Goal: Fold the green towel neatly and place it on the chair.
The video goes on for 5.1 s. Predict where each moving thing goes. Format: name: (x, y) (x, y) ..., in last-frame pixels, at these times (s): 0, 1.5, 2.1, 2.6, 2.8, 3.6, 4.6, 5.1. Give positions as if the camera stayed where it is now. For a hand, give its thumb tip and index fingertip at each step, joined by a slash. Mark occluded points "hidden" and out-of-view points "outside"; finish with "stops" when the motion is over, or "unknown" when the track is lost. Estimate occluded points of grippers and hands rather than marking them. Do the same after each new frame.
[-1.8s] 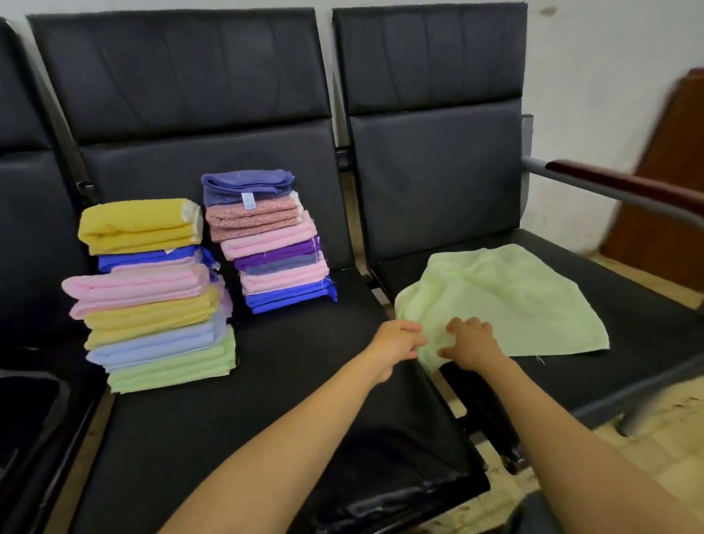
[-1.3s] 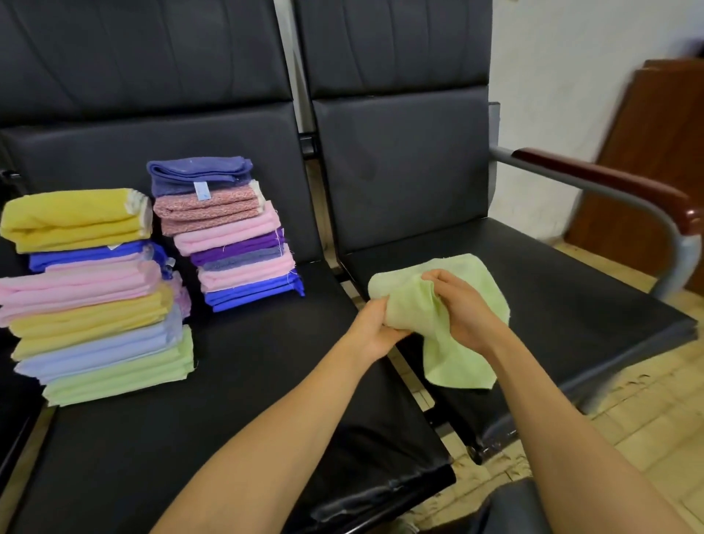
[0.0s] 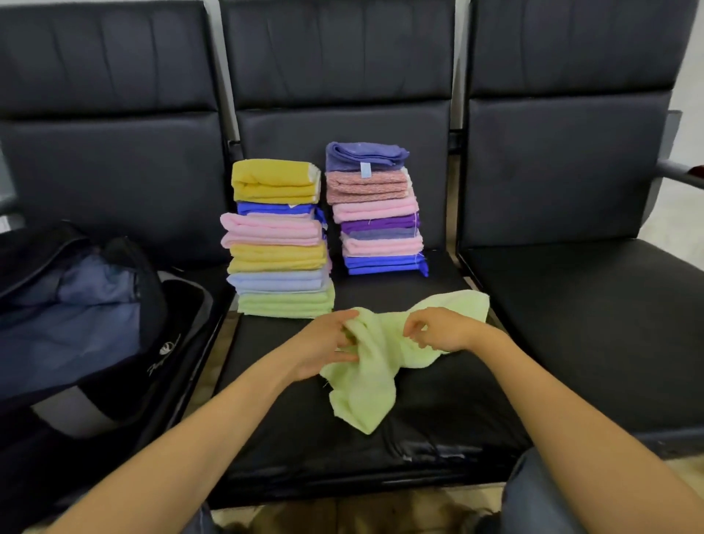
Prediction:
light green towel: (380, 352) (360, 356) (358, 356) (360, 356) (365, 354) (353, 355) (369, 362) (384, 329)
left hand: (358, 337)/(365, 320) (350, 305)/(351, 310) (363, 335)/(363, 326) (344, 327)/(352, 325) (360, 334)/(365, 323) (349, 331)/(355, 319) (348, 377)/(347, 354) (333, 262)/(345, 224)
right hand: (415, 334)/(401, 335) (374, 308)/(366, 312) (378, 368)/(383, 364) (384, 368)/(372, 339) (403, 357)/(398, 338) (386, 374)/(375, 341) (409, 331)/(410, 327) (428, 251)/(424, 226)

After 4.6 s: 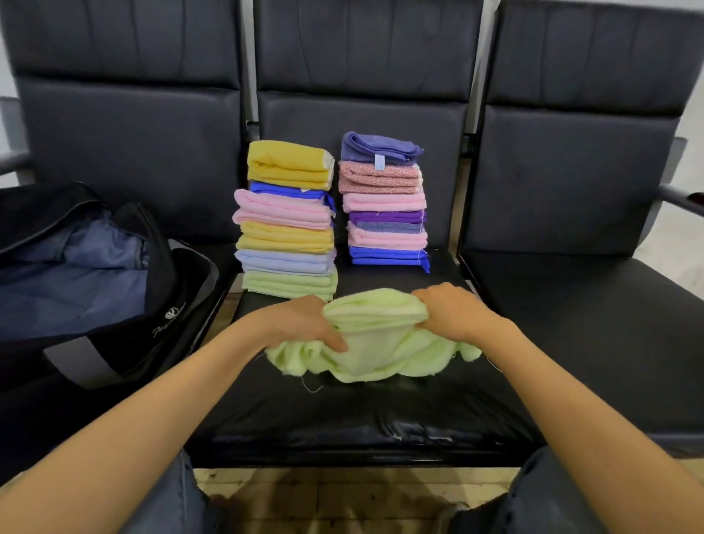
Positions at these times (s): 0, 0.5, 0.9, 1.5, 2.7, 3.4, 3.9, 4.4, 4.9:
light green towel: (374, 336) (397, 280) (381, 324) (369, 346) (361, 319) (367, 362) (363, 367) (361, 360) (356, 357)
left hand: (349, 352)/(348, 333) (353, 233)/(365, 201) (328, 236)/(326, 242) (319, 343)/(315, 340) (298, 270)/(299, 259) (306, 398)/(302, 372) (316, 343)/(294, 359) (298, 331)/(291, 324) (300, 330)/(295, 323)
right hand: (410, 317)/(411, 314) (443, 233)/(441, 210) (461, 231)/(457, 233) (406, 334)/(409, 334) (451, 271)/(434, 234) (435, 396)/(425, 367) (405, 346)/(411, 361) (392, 341)/(385, 337) (390, 343)/(408, 330)

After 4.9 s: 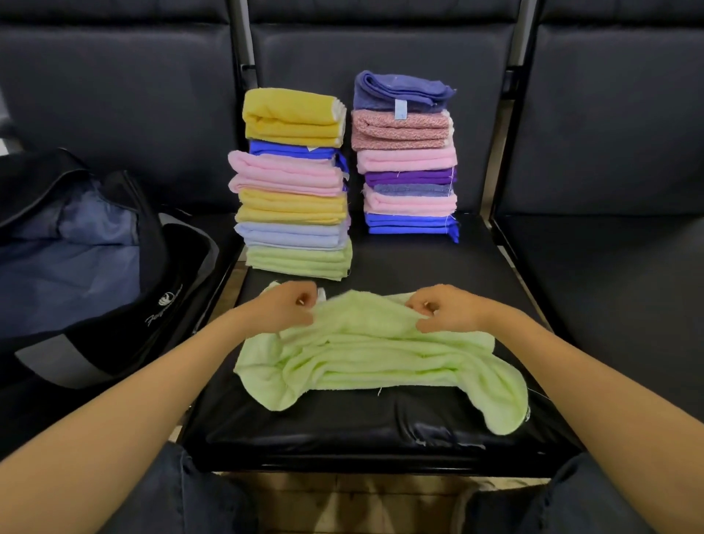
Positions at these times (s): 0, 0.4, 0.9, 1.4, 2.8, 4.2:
light green towel: (374, 347) (376, 351) (376, 348) (377, 348) (378, 328) (399, 184)
left hand: (311, 316)/(303, 309) (326, 342)/(314, 332) (319, 297)/(296, 305) (305, 285)/(285, 296) (293, 256)/(270, 261) (195, 14)/(202, 40)
right hand: (413, 330)/(434, 317) (406, 342)/(400, 324) (420, 319)/(417, 325) (424, 317)/(450, 322) (461, 285)/(470, 278) (622, 33)/(600, 22)

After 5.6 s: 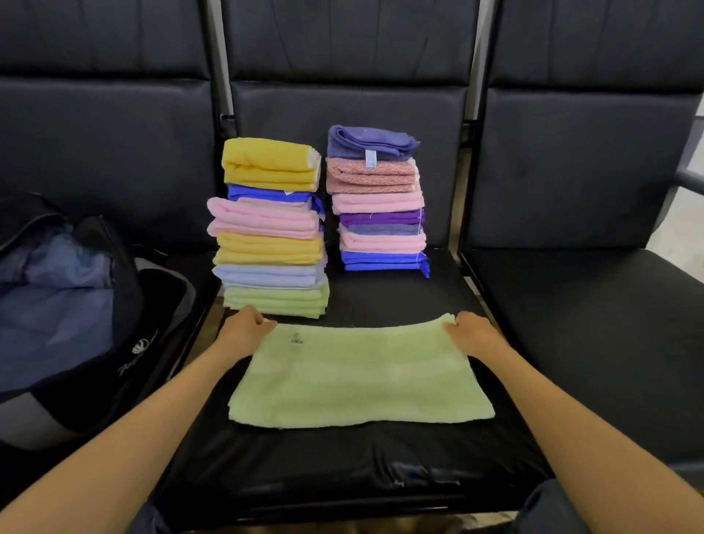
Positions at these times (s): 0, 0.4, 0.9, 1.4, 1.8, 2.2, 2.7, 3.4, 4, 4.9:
light green towel: (361, 374) (358, 374) (374, 368) (405, 371) (402, 364) (406, 366) (399, 313) (358, 346) (351, 331) (336, 255)
left hand: (276, 321)/(261, 328) (273, 340)/(262, 341) (326, 316)/(333, 302) (447, 326)/(440, 304) (368, 344)/(345, 324) (388, 349)/(372, 347) (392, 269)/(390, 271) (328, 357)/(327, 303) (317, 333)/(309, 325) (307, 249)/(293, 240)
right hand: (446, 322)/(458, 325) (420, 349)/(428, 344) (417, 338)/(410, 340) (440, 318)/(434, 342) (431, 344)/(429, 336) (437, 360)/(434, 347) (441, 282)/(402, 299) (381, 351)/(375, 306) (381, 330)/(381, 309) (366, 245)/(366, 247)

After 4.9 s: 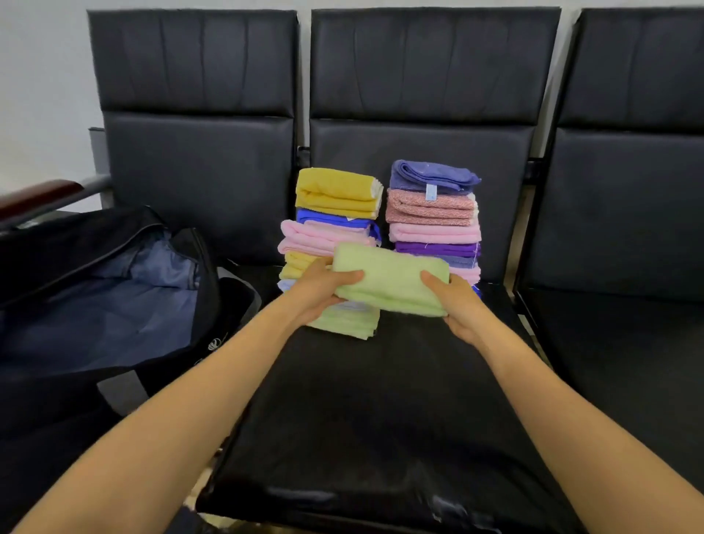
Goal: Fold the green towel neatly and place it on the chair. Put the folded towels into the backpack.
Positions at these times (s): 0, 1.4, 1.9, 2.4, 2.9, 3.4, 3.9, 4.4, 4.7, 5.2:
light green towel: (391, 280) (330, 237) (333, 239) (337, 240) (339, 232) (348, 224) (368, 232) (311, 193) (183, 198) (118, 263)
folded pink and yellow towels: (310, 249) (310, 249) (324, 264) (324, 267) (331, 266) (346, 264) (365, 270) (312, 241) (183, 245) (115, 300)
left hand: (364, 273)/(352, 262) (313, 226)/(305, 238) (321, 228)/(314, 239) (327, 233)/(324, 244) (324, 224)/(328, 229) (322, 217)/(332, 222) (344, 223)/(351, 229) (276, 175)/(297, 198) (137, 177)/(170, 207) (89, 249)/(111, 269)
right hand: (420, 274)/(419, 275) (354, 232)/(394, 247) (361, 238)/(395, 253) (364, 241)/(391, 253) (368, 228)/(395, 245) (400, 233)/(379, 251) (428, 215)/(389, 255) (344, 185)/(345, 202) (206, 187)/(226, 212) (123, 257)/(158, 271)

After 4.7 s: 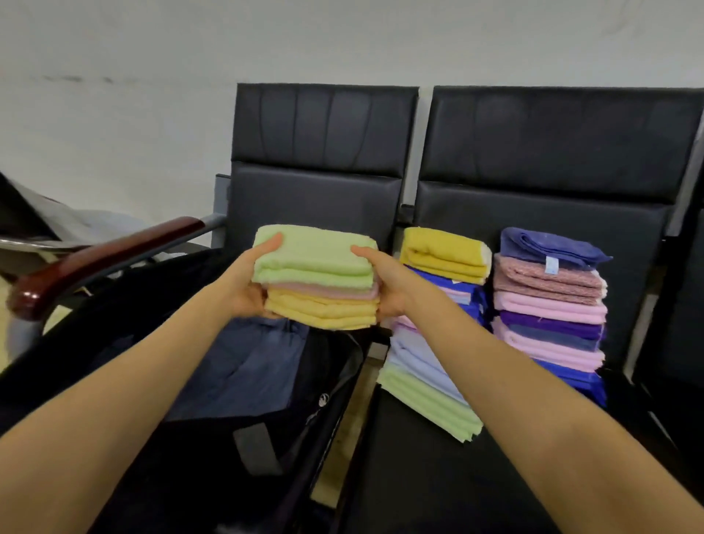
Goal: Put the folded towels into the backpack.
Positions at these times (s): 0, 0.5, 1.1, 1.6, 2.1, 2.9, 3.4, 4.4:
light green towel: (315, 255) (232, 303) (228, 299) (234, 298) (232, 289) (240, 295) stops
folded pink and yellow towels: (321, 305) (232, 342) (228, 337) (233, 341) (230, 332) stops
left hand: (286, 236)/(300, 262) (214, 289)/(225, 308) (188, 280)/(206, 304) (224, 288)/(218, 301) (218, 283)/(191, 285) (239, 283)/(243, 279) (415, 291)/(414, 290) (425, 233)/(416, 235)
right hand: (342, 250)/(346, 270) (241, 300)/(263, 313) (251, 302)/(273, 315) (260, 301)/(283, 310) (251, 321)/(237, 293) (274, 283)/(277, 266) (466, 313)/(472, 301) (466, 282)/(460, 254)

